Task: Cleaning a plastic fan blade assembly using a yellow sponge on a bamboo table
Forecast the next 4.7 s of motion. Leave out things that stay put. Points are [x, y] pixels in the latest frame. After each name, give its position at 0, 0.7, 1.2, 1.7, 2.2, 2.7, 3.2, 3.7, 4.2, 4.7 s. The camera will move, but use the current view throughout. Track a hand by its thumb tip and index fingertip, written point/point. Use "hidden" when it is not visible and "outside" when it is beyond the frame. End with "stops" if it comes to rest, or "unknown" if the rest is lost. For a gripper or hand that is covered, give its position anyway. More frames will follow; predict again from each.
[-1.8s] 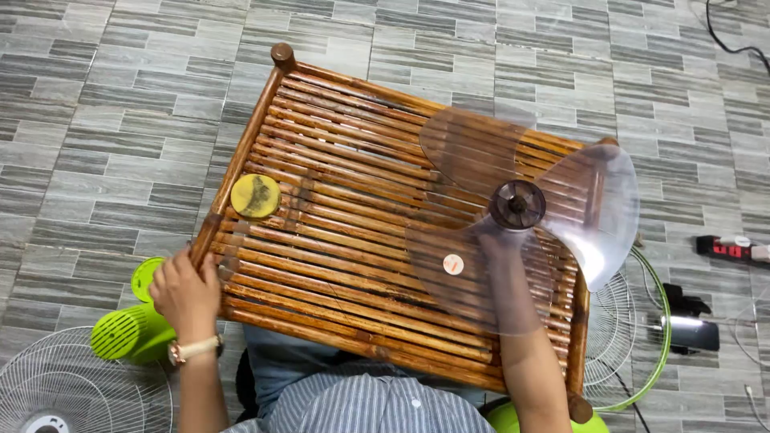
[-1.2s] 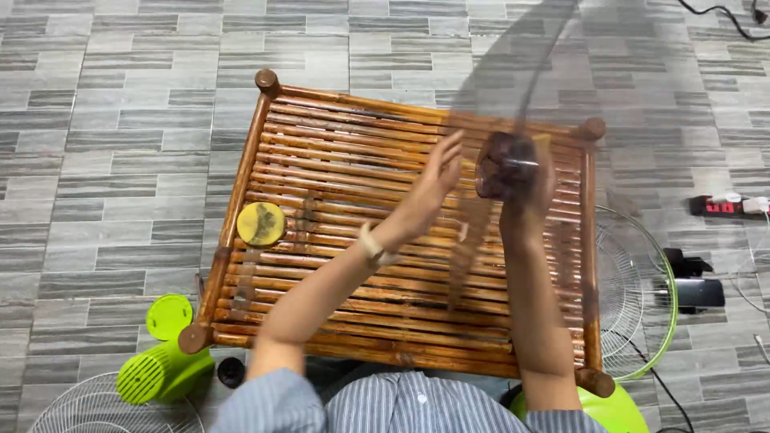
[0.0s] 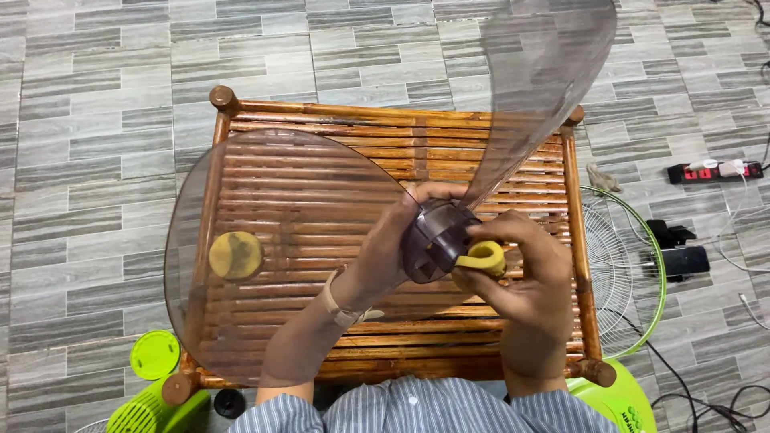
translucent three-blade fan rotor: [438, 241] [433, 244] [416, 246] [407, 241] [405, 248] [414, 248] [445, 257] [447, 243] [427, 244] [434, 236]
thin folded yellow sponge: [482, 259] [517, 271] [500, 308] [429, 286] [475, 367] [419, 294] [445, 298] [505, 312] [440, 299] [449, 290]
left hand: [404, 192]/[462, 190] [391, 199]/[451, 191] [353, 236]/[401, 207] [344, 245]/[383, 207] [338, 241]/[396, 190] [348, 251]/[409, 205] [435, 212]/[458, 165] [397, 221]/[442, 200] [372, 215]/[414, 198] [390, 220]/[431, 193]
right hand: [457, 268]/[470, 237] [510, 267]/[542, 251] [495, 312]/[545, 299] [401, 305]/[406, 284] [505, 381]/[488, 349] [419, 313]/[416, 298] [432, 320]/[440, 285] [510, 330]/[497, 300] [429, 305]/[431, 281] [433, 290]/[436, 271]

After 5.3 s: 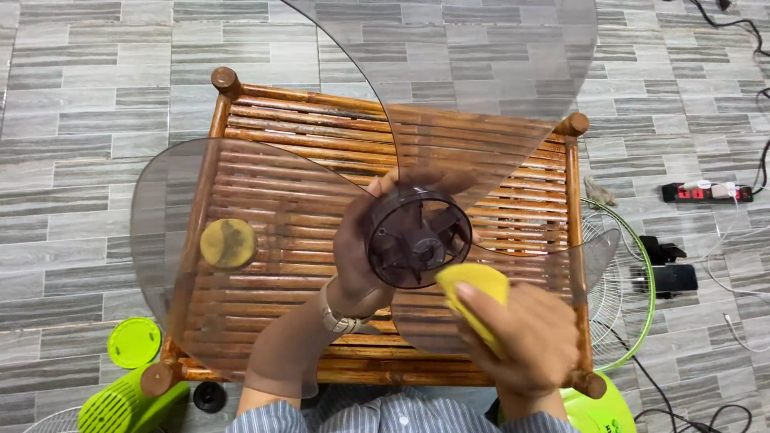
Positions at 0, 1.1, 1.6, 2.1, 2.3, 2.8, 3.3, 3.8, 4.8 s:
translucent three-blade fan rotor: [419, 238] [387, 245] [382, 248] [387, 253] [382, 252] [392, 249] [391, 250] [374, 245] [344, 234]
thin folded yellow sponge: [475, 296] [425, 252] [478, 290] [493, 207] [490, 230] [409, 286] [420, 279] [444, 255] [463, 231]
left hand: [378, 183]/[438, 177] [362, 221]/[382, 222] [357, 225]/[377, 223] [367, 223]/[402, 227] [363, 218]/[400, 227] [371, 219]/[384, 224] [368, 221]/[388, 226] [354, 215]/[379, 219] [316, 206]/[347, 199]
right hand: [464, 315]/[466, 293] [433, 264]/[425, 243] [470, 290]/[478, 277] [509, 196]/[500, 191] [483, 214]/[488, 216] [418, 280]/[411, 261] [399, 280]/[400, 261] [436, 231]/[434, 225] [449, 247]/[455, 201]

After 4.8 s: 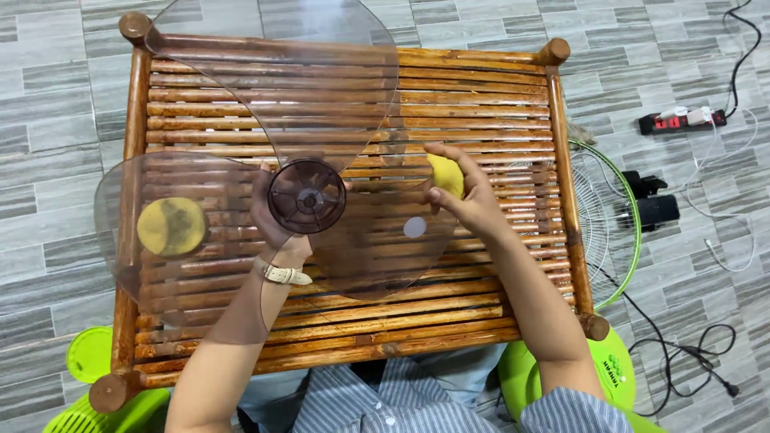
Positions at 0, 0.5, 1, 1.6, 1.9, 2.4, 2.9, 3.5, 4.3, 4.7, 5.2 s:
translucent three-blade fan rotor: [307, 197] [310, 208] [263, 194] [291, 196] [291, 196] [299, 204] [302, 205] [255, 201] [304, 190] [315, 211] [299, 210]
thin folded yellow sponge: [445, 177] [452, 191] [476, 182] [458, 190] [476, 171] [452, 189] [467, 189] [430, 213] [482, 188] [486, 159] [454, 173]
left hand: [267, 167]/[304, 154] [266, 176]/[312, 163] [252, 172]/[288, 157] [258, 179]/[289, 167] [256, 178]/[285, 168] [254, 178]/[278, 166] [258, 180]/[292, 164] [239, 184]/[277, 161] [247, 180]/[293, 141] [275, 172]/[330, 155] [259, 176]/[309, 153]
right hand: [431, 197]/[432, 143] [443, 192]/[446, 199] [498, 150]/[452, 146] [457, 166]/[450, 198] [499, 141]/[472, 174] [442, 181]/[444, 187] [463, 172]/[467, 207] [439, 193]/[431, 211] [486, 177]/[474, 200] [500, 137]/[476, 164] [446, 172]/[453, 145]

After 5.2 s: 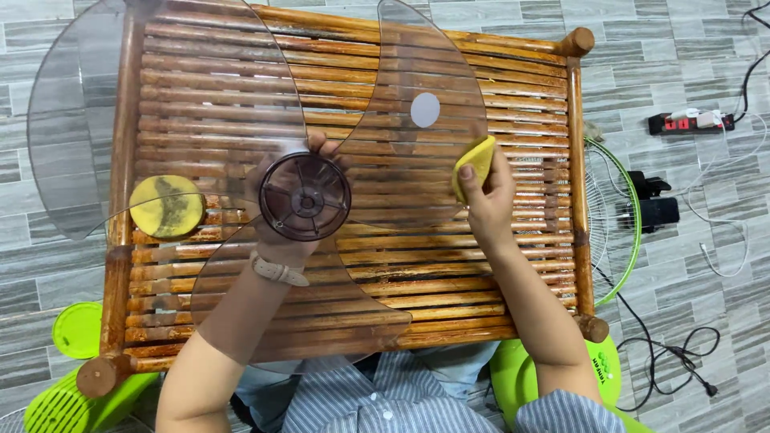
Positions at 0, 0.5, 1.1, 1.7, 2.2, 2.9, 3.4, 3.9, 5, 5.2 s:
translucent three-blade fan rotor: [306, 196] [318, 186] [313, 190] [313, 186] [307, 191] [301, 189] [306, 191] [310, 193] [326, 206] [337, 213]
thin folded yellow sponge: [473, 166] [490, 171] [440, 196] [455, 188] [479, 179] [481, 177] [485, 177] [493, 175] [507, 166] [509, 164]
left hand: [265, 158]/[319, 136] [275, 156]/[330, 133] [294, 158]/[346, 137] [291, 156]/[343, 139] [285, 155]/[338, 141] [278, 150]/[330, 142] [282, 153]/[334, 147] [287, 154]/[337, 150] [304, 160]/[350, 166] [325, 167]/[366, 175]
right hand: [465, 165]/[473, 136] [503, 150]/[488, 166] [477, 185]/[451, 175] [443, 184]/[447, 185] [468, 172]/[473, 169] [470, 169]/[472, 170] [478, 166]/[483, 169] [483, 161]/[488, 168] [498, 150]/[506, 161] [497, 147]/[506, 157]

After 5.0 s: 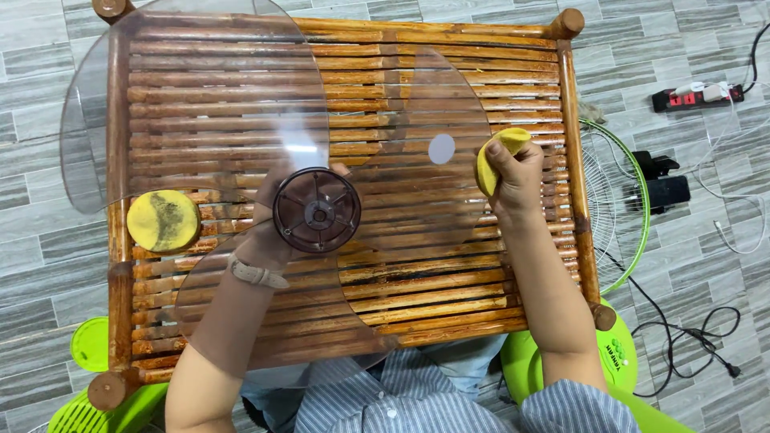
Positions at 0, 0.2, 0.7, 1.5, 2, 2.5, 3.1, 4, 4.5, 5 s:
translucent three-blade fan rotor: [316, 210] [327, 217] [346, 234] [363, 223] [341, 213] [362, 215] [347, 210] [383, 227] stops
thin folded yellow sponge: [498, 156] [500, 154] [497, 155] [484, 123] [462, 145] [454, 162] [413, 178] [430, 198] [446, 187] [464, 169]
left hand: [291, 166]/[337, 168] [311, 172]/[354, 176] [338, 193]/[380, 205] [288, 217]/[360, 142] [290, 165]/[350, 141] [324, 169]/[386, 176] [320, 179]/[355, 172] [351, 195]/[384, 186] [359, 193]/[388, 182] [355, 191]/[382, 189]
right hand: [488, 142]/[497, 151] [487, 138]/[497, 148] [477, 142]/[490, 155] [513, 115]/[488, 112] [492, 143]/[463, 139] [490, 153]/[455, 142] [452, 170]/[419, 173] [421, 187]/[426, 188] [444, 173]/[446, 174] [473, 153]/[471, 152]

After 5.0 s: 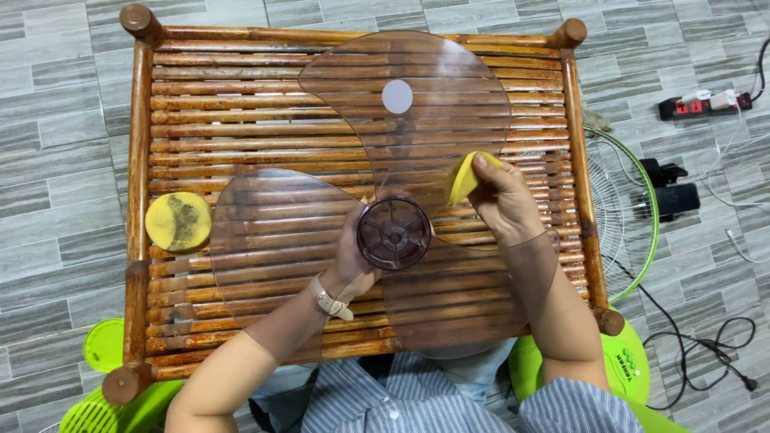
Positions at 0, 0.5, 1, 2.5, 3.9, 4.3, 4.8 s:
translucent three-blade fan rotor: [393, 233] [389, 229] [388, 234] [384, 225] [390, 232] [383, 228] [335, 220]
thin folded yellow sponge: [469, 174] [481, 162] [598, 118] [415, 202] [417, 204] [428, 229] [533, 123]
left hand: [363, 194]/[388, 193] [363, 192]/[394, 191] [364, 201]/[388, 205] [364, 212]/[386, 207] [364, 210]/[377, 214] [355, 206]/[373, 211] [337, 178]/[374, 186]
right hand: [478, 159]/[476, 158] [488, 146]/[488, 146] [628, 106]/[605, 100] [422, 212]/[420, 208] [426, 221]/[422, 219] [440, 232]/[435, 232] [545, 119]/[542, 113]

